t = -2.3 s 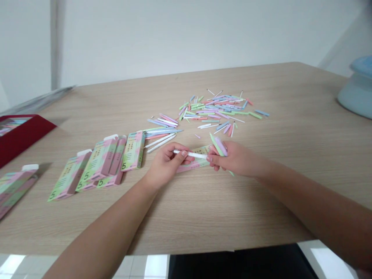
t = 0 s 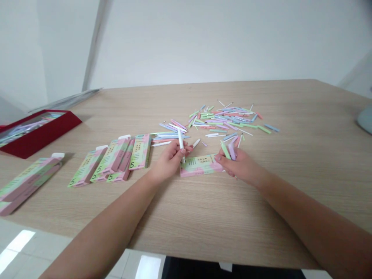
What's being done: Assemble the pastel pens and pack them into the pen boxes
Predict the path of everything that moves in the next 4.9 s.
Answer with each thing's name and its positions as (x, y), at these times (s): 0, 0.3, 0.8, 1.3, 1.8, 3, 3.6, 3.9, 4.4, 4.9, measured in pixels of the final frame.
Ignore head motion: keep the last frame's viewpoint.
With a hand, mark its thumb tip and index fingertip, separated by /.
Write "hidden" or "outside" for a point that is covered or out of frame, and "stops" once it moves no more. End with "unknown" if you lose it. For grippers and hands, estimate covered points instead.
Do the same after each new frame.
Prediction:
bunch of pastel pens: (230, 151) (228, 153) (226, 159) (217, 177) (214, 175) (205, 177) (204, 170) (204, 164) (207, 156) (213, 163)
white pen: (181, 145) (184, 151) (183, 151) (191, 160) (198, 151) (201, 173) (198, 167) (197, 164) (202, 163) (208, 161)
left hand: (186, 148)/(185, 145) (192, 155)/(189, 154) (192, 154)/(189, 154) (196, 158)/(194, 158) (195, 158)/(200, 155) (211, 187)/(211, 171) (210, 169)/(209, 166) (204, 163)/(201, 160) (193, 152)/(191, 153) (204, 163)/(203, 160)
right hand: (215, 156)/(222, 163) (213, 158)/(219, 164) (211, 164)/(213, 164) (206, 181)/(200, 177) (206, 179)/(207, 171) (211, 172)/(207, 165) (212, 170)/(202, 155) (215, 168)/(213, 163) (208, 181)/(203, 175) (217, 150)/(212, 157)

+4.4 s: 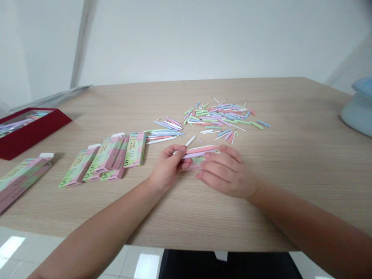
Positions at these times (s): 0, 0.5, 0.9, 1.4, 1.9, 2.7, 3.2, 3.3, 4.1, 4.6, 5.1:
pink and green pen box: (195, 163) (195, 163) (195, 163) (195, 163) (195, 163) (195, 163) (208, 157) (208, 155) (207, 157) (206, 155) (205, 153)
bunch of pastel pens: (201, 152) (207, 158) (208, 156) (208, 158) (217, 160) (220, 156) (232, 145) (236, 144) (239, 142) (241, 141) (247, 141)
white pen: (197, 158) (202, 156) (203, 155) (204, 156) hidden hidden hidden hidden hidden hidden hidden
pastel blue pen: hidden hidden hidden (174, 130) (212, 153) (217, 154) (236, 141) (240, 138) (240, 137) (242, 136) (248, 134)
left hand: (188, 148)/(186, 150) (199, 158)/(198, 156) (179, 137)/(180, 133) (177, 129)/(179, 126) (205, 164)/(210, 154) (213, 169)/(212, 155) (212, 169)/(208, 145) (211, 170)/(208, 146) (218, 168)/(206, 147) (218, 167)/(206, 145) (217, 165)/(203, 143)
right hand: (203, 175)/(198, 170) (211, 145)/(206, 153) (209, 143)/(210, 148) (209, 144)/(206, 148) (209, 153)/(203, 151) (205, 163)/(210, 161) (218, 140)/(222, 147) (220, 136)/(225, 144) (235, 127)/(239, 133) (243, 123)/(241, 131) (247, 123)/(246, 128)

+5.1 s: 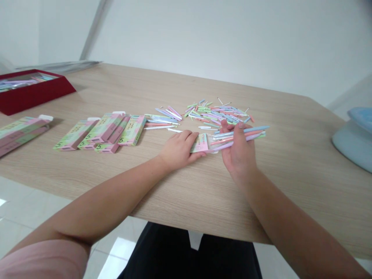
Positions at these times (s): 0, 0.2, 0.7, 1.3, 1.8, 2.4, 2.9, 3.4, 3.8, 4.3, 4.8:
pink and green pen box: (197, 143) (197, 144) (199, 145) (196, 142) (194, 146) (193, 147) (194, 143) (196, 146) (192, 156) (191, 157) (189, 156)
bunch of pastel pens: (237, 138) (238, 138) (236, 137) (227, 136) (228, 139) (226, 137) (226, 139) (263, 127) (216, 153) (212, 159) (207, 157)
pastel blue pen: (239, 132) (240, 131) (238, 130) (226, 132) (227, 134) (225, 133) (224, 134) (260, 122) (215, 150) (211, 156) (207, 155)
left hand: (206, 157)/(198, 135) (207, 159)/(199, 137) (209, 158)/(201, 137) (203, 153)/(197, 135) (202, 158)/(204, 134) (199, 155)/(204, 136) (201, 157)/(204, 143) (199, 157)/(201, 139) (196, 167)/(200, 148) (197, 168)/(201, 148) (194, 166)/(198, 148)
right hand: (240, 121)/(239, 127) (239, 121)/(239, 127) (237, 119)/(238, 126) (222, 127)/(226, 130) (221, 130)/(222, 133) (220, 129)/(222, 131) (224, 128)/(226, 130) (242, 121)/(241, 126) (207, 160)/(213, 153) (204, 169)/(210, 156) (200, 168)/(201, 152)

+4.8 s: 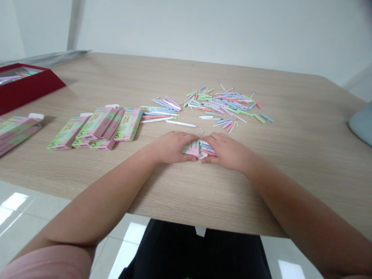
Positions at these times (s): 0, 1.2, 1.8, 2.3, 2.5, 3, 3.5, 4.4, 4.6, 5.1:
pink and green pen box: (189, 150) (186, 146) (192, 149) (195, 151) (198, 151) (203, 160) (200, 160) (202, 158) (203, 158) (204, 161)
bunch of pastel pens: (209, 149) (226, 151) (232, 151) (231, 153) (233, 151) (233, 154) (231, 155) (230, 155) (235, 151) (235, 154)
pastel blue pen: (209, 146) (225, 148) (227, 143) (225, 144) (228, 140) (228, 145) (228, 145) (228, 145) (233, 141) (236, 146)
left hand: (196, 160)/(200, 140) (201, 156)/(205, 154) (204, 162)/(213, 164) (215, 169)/(207, 166) (211, 168)/(220, 160) (211, 179)/(223, 149) (206, 172)/(218, 153) (213, 169)/(221, 150) (214, 175)/(222, 147) (215, 184)/(222, 151)
right hand: (203, 161)/(203, 144) (228, 154)/(230, 154) (218, 150)/(226, 156) (216, 155)/(224, 162) (218, 154)/(224, 161) (221, 160)/(226, 165) (220, 162)/(220, 157) (214, 156)/(216, 149) (218, 156)/(217, 145) (222, 165)/(220, 148)

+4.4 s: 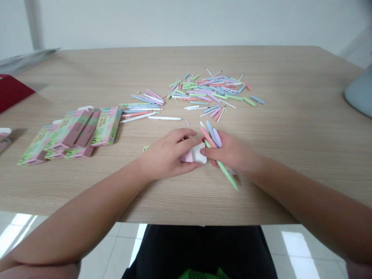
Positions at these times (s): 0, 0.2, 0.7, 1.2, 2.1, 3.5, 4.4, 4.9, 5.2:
pink and green pen box: (185, 155) (185, 155) (185, 158) (185, 154) (179, 155) stops
bunch of pastel pens: (217, 146) (219, 143) (219, 147) (214, 152) (202, 158) (211, 154) (211, 155) (211, 157) (215, 159)
pastel blue pen: (213, 136) (217, 131) (219, 137) (211, 149) hidden (209, 154) (210, 155) (211, 158) (210, 164)
left hand: (198, 165)/(204, 144) (198, 172)/(203, 141) (199, 182)/(204, 145) (193, 170)/(193, 139) (199, 170)/(200, 141) (197, 168)/(198, 136) (197, 171)/(200, 139) stops
right hand: (199, 151)/(202, 143) (201, 151)/(201, 138) (205, 160)/(203, 142) (209, 159)/(212, 153) (195, 170)/(196, 147) (218, 161)/(209, 151) (214, 166)/(207, 145) (211, 167)/(204, 150) (226, 173)/(217, 145)

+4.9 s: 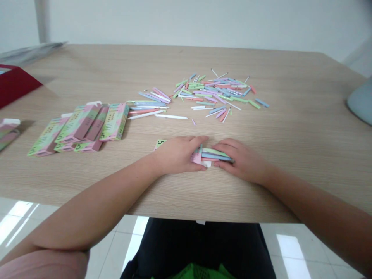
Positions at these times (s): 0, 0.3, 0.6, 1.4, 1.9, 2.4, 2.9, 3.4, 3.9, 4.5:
pink and green pen box: (185, 153) (185, 153) (185, 153) (184, 153) (186, 148) (180, 131) (196, 129) (201, 139) (205, 147) (208, 146)
bunch of pastel pens: (216, 156) (220, 158) (220, 159) (215, 156) (205, 147) (179, 129) (196, 124) (201, 139) (206, 147) (205, 144)
left hand: (204, 169)/(207, 138) (204, 169)/(206, 138) (204, 169)/(206, 138) (205, 168)/(207, 137) (205, 159)/(205, 130) (199, 141)/(168, 100) (209, 148)/(182, 106) (207, 158)/(179, 108) (205, 160)/(186, 117) (203, 157)/(200, 125)
right hand: (216, 166)/(210, 149) (230, 172)/(223, 144) (241, 165)/(236, 155) (225, 166)/(223, 144) (204, 145)/(203, 128) (191, 165)/(193, 131) (200, 151)/(196, 142) (207, 158)/(201, 139) (216, 165)/(206, 140) (205, 149)/(206, 142)

